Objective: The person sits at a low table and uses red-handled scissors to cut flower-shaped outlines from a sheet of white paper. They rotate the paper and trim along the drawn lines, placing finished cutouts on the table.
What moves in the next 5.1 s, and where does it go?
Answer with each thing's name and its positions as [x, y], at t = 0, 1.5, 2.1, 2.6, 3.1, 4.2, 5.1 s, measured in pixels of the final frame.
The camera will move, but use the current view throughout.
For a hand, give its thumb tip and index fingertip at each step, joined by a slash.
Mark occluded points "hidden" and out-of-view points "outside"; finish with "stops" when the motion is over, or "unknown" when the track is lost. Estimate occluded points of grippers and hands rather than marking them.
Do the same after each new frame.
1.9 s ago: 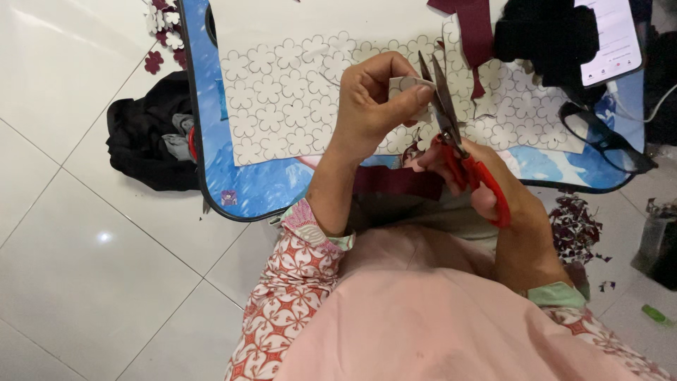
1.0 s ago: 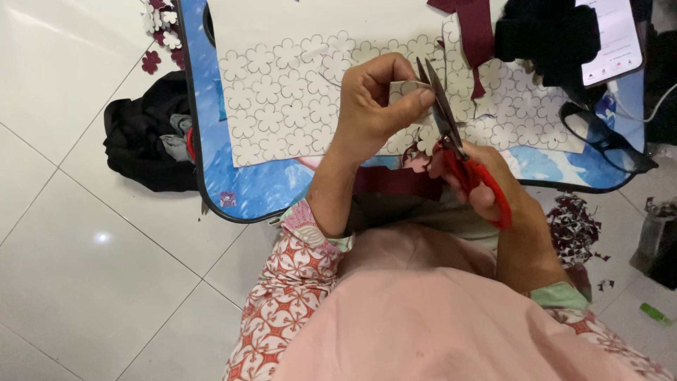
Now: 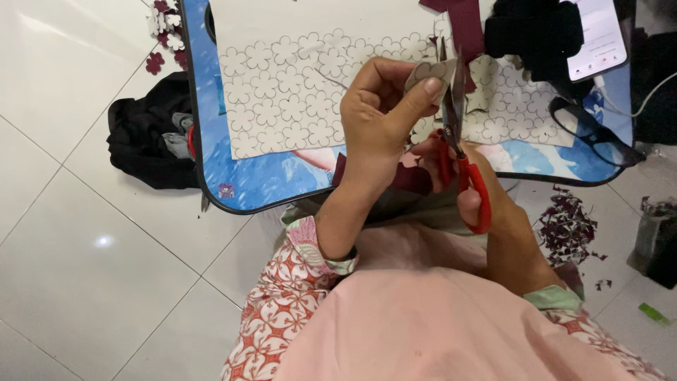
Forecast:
red-handled scissors: [454, 143] [455, 147] [459, 148] [499, 118] [493, 122] [455, 166] [470, 156]
small single-flower paper piece: [429, 79] [429, 92] [421, 90] hidden hidden hidden hidden
wide maroon-backed flower paper piece: hidden hidden hidden [410, 86] [410, 86] [426, 67] [413, 111]
left hand: [432, 83]/[422, 75] [437, 98]/[434, 83] [429, 96]/[429, 79] unknown
right hand: [480, 203]/[427, 137] [479, 191]/[432, 164] [511, 200]/[445, 178] [552, 163]/[464, 155] [541, 173]/[458, 156] [489, 221]/[434, 180] [503, 212]/[437, 175]

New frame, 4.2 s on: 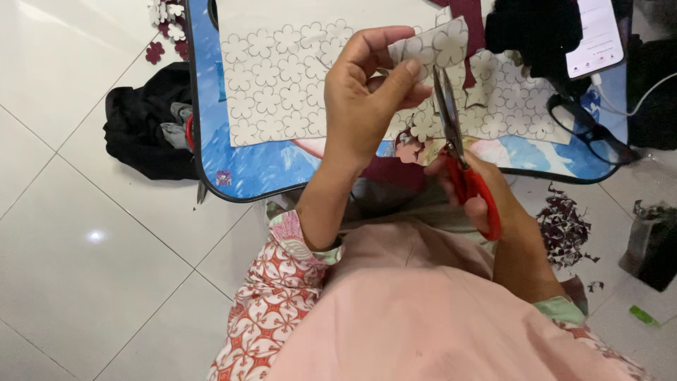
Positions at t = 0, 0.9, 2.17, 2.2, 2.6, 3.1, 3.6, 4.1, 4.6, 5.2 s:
red-handled scissors: [455, 153] [469, 143] [534, 118] [537, 117] [503, 122] [462, 162] [461, 159] [460, 160] [461, 158] [481, 60]
wide maroon-backed flower paper piece: [429, 50] [417, 97] stops
narrow paper strip with flower outlines: hidden hidden [457, 131] [458, 131] [441, 91] [452, 79] [458, 93] [458, 94] [458, 93] outside
left hand: [411, 64]/[407, 34] [359, 83]/[376, 61] [454, 140]/[452, 124] [455, 143]/[453, 127] [423, 103]/[431, 86] [433, 98]/[433, 83] [444, 118]/[437, 91] [444, 117]/[433, 94] [444, 116]/[429, 88] outside
right hand: [487, 205]/[433, 170] [501, 196]/[436, 164] [490, 144]/[474, 142] [483, 137]/[476, 145] [486, 170]/[454, 137] [488, 228]/[422, 160] [448, 161]/[431, 172] [486, 214]/[429, 174] [470, 197]/[433, 179] [537, 123]/[432, 80]

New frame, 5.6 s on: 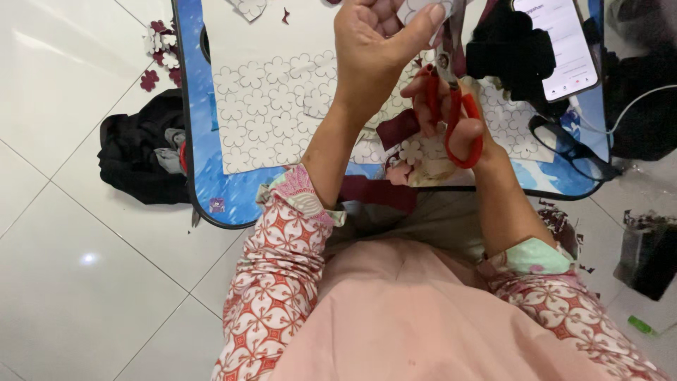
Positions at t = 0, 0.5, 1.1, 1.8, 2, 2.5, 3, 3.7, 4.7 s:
red-handled scissors: [449, 74] [450, 80] [449, 78] [450, 78] [452, 77] [457, 77] [460, 77] [463, 77] [458, 82]
narrow paper strip with flower outlines: [427, 11] [426, 19] [421, 20] [418, 20] [418, 20] [417, 20] [416, 21] [421, 20] [422, 21]
left hand: [430, 12]/outside [431, 18]/[433, 12] [431, 15]/[433, 3] [432, 10]/[426, 7] [430, 13]/[426, 2] [429, 14]/[428, 7] [428, 20]/[426, 4] [425, 17]/[418, 14] [427, 22]/[415, 26]
right hand: [486, 127]/[404, 98] [499, 141]/[406, 98] [502, 138]/[407, 102] [496, 132]/[418, 104] [506, 136]/[423, 104] [513, 131]/[440, 115] [511, 136]/[445, 114] [521, 134]/[454, 116] [498, 115]/[448, 127]

